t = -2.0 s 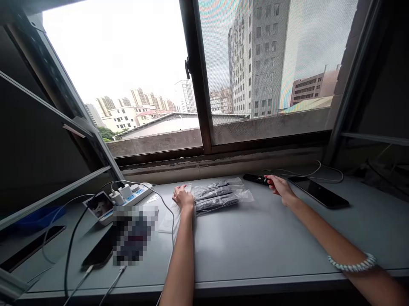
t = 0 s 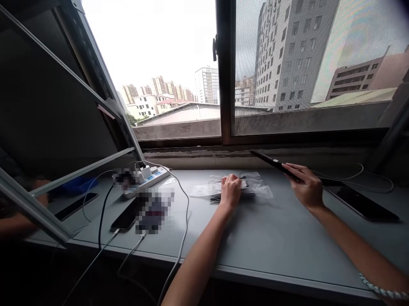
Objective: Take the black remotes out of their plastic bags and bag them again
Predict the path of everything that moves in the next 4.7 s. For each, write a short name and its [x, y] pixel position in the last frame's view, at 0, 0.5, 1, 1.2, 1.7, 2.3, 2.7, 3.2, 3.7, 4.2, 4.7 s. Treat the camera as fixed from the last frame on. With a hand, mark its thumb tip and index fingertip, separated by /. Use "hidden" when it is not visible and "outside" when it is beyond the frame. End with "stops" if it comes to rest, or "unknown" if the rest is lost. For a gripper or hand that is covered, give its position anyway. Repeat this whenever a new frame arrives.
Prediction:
black remote control: [276, 166] [270, 168] [272, 175] [275, 178] [272, 183] [273, 181] [275, 182] [270, 181] [265, 183] [259, 185] [257, 188]
clear plastic bag: [212, 190] [213, 188] [213, 188] [215, 187] [215, 190] [216, 193] [215, 193] [215, 191] [216, 191] [217, 194] [222, 193]
left hand: [236, 184]/[243, 185] [236, 182]/[241, 183] [242, 187]/[243, 179] [244, 186]/[245, 178] [252, 196]/[250, 189] [258, 195]/[249, 190] [255, 194]/[250, 183] [254, 191]/[250, 182] [255, 191]/[253, 179] [254, 193]/[258, 177] [260, 199]/[262, 179]
right hand: [288, 173]/[282, 164] [282, 176]/[278, 168] [299, 169]/[296, 168] [299, 170]/[293, 169] [288, 171]/[286, 173] [288, 174]/[286, 173] [288, 174]/[289, 173] [280, 175]/[279, 172] [274, 180]/[272, 174] [267, 184]/[261, 173] [259, 186]/[252, 174]

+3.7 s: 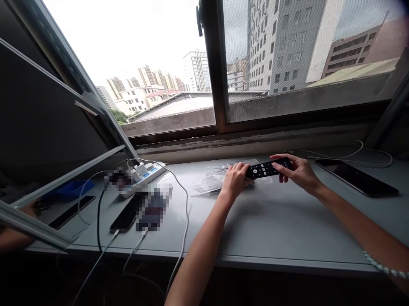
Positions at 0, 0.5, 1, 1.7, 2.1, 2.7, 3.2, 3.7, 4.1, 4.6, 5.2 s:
black remote control: [263, 170] [260, 171] [264, 174] [265, 165] [258, 170] [238, 191] [229, 195] [234, 194] [236, 194] [247, 191] [247, 191]
clear plastic bag: [214, 183] [218, 184] [227, 183] [246, 172] [254, 172] [248, 189] [237, 193] [240, 193] [244, 193] [255, 191] [255, 191]
left hand: [254, 179]/[250, 167] [253, 181]/[255, 165] [259, 186]/[260, 166] [252, 178]/[247, 167] [256, 181]/[254, 167] [265, 195]/[262, 185] [264, 191]/[259, 190] [275, 195]/[264, 193] [266, 178]/[262, 183] [225, 170]/[214, 165] [232, 171]/[229, 167]
right hand: [272, 166]/[270, 160] [265, 171]/[259, 160] [257, 174]/[249, 162] [281, 152]/[268, 162] [273, 163]/[263, 160] [261, 181]/[257, 175] [273, 173]/[270, 166] [268, 174]/[266, 171] [272, 171]/[265, 169] [273, 168]/[266, 163] [267, 176]/[261, 171]

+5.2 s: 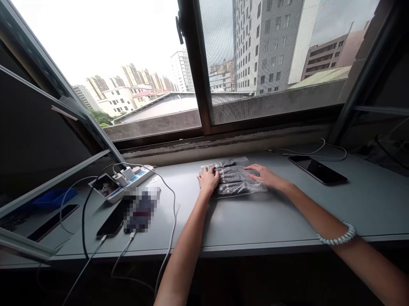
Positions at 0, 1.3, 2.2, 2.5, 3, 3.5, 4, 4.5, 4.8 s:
black remote control: [231, 190] [231, 190] [231, 190] [231, 190] [224, 189] stops
clear plastic bag: [238, 189] [238, 189] [238, 189] [238, 189] [229, 188] stops
left hand: [217, 171]/[215, 168] [186, 160]/[191, 166] [226, 172]/[216, 166] [224, 171]/[217, 167] [224, 172]/[221, 171] [194, 166]/[197, 166] [215, 168]/[215, 171] [248, 189]/[235, 166] [248, 189]/[235, 166]
right hand: [248, 174]/[243, 170] [255, 167]/[251, 162] [252, 168]/[249, 168] [248, 166]/[249, 169] [237, 191]/[236, 187] [256, 161]/[254, 165] [255, 173]/[253, 173] stops

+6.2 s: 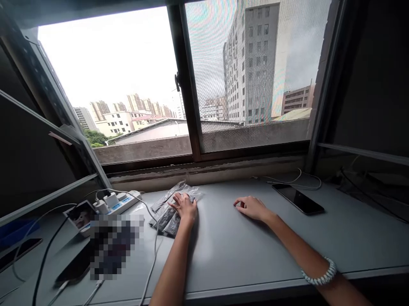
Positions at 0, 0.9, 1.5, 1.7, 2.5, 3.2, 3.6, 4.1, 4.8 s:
black remote control: [178, 223] [202, 216] [209, 213] [211, 209] [217, 202] [220, 199] [227, 194] [247, 185] [227, 201]
clear plastic bag: [181, 218] [210, 213] [219, 208] [221, 205] [225, 200] [226, 199] [224, 194] [211, 188] [226, 186]
left hand: [193, 199]/[187, 197] [226, 209]/[219, 202] [233, 210]/[223, 203] [230, 209]/[219, 204] [227, 208]/[222, 198] [223, 206]/[222, 195] [214, 204]/[215, 194] [201, 191]/[202, 197] [217, 194]/[212, 198]
right hand: [238, 207]/[234, 207] [238, 202]/[235, 200] [237, 194]/[238, 199] [239, 191]/[239, 195] [240, 197]/[239, 200] [237, 198]/[238, 203] [242, 188]/[242, 192] [267, 180]/[262, 180] [235, 195]/[231, 192]

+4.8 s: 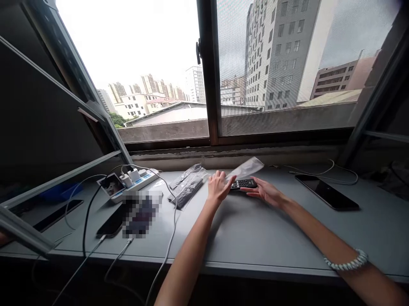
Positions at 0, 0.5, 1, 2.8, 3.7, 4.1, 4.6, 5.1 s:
black remote control: [243, 184] [227, 183] stops
clear plastic bag: [243, 170] [246, 179] [256, 173] [264, 176] [284, 183] stops
black remote control: [189, 192] [189, 192] [189, 192] [185, 195] [210, 187] [216, 194] [220, 195] [225, 197]
clear plastic bag: [192, 189] [192, 189] [192, 189] [190, 190] [221, 180] [229, 187] [232, 191] [233, 196]
left hand: [234, 177]/[227, 180] [235, 180]/[229, 182] [230, 176]/[224, 181] [201, 182]/[193, 176] [221, 184]/[223, 171] [230, 190]/[234, 179] [243, 194]/[239, 183] [251, 199]/[245, 187]
right hand: [252, 179]/[247, 177] [267, 168]/[249, 173] [272, 169]/[275, 163] [277, 185]/[270, 183] [257, 178]/[255, 172] [255, 176]/[252, 176] [250, 188]/[246, 188] [249, 191]/[248, 194]

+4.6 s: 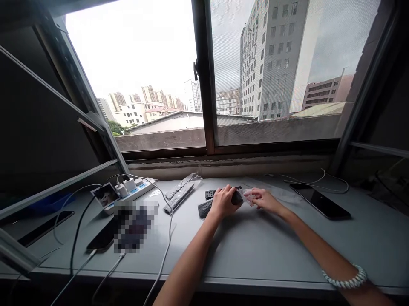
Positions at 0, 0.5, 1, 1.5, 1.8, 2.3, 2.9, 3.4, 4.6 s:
black remote control: [217, 205] [222, 208] [222, 206] [221, 197] [222, 193] [236, 185] [244, 187] [229, 200] [234, 198]
clear plastic bag: [229, 201] [231, 206] [232, 203] [231, 196] [231, 194] [220, 189] [217, 175] [202, 199] [210, 196]
left hand: [240, 204]/[237, 193] [249, 209]/[242, 197] [250, 209]/[243, 195] [239, 201]/[241, 191] [236, 199]/[238, 188] [225, 194]/[225, 183] [212, 180]/[209, 177] [208, 190]/[204, 187] [216, 193]/[219, 192]
right hand: [247, 198]/[243, 198] [247, 201]/[245, 204] [247, 200]/[245, 202] [245, 198]/[243, 197] [245, 195]/[243, 196] [259, 180]/[256, 181] [271, 182]/[265, 181] [244, 194]/[244, 193] [240, 200]/[245, 198]

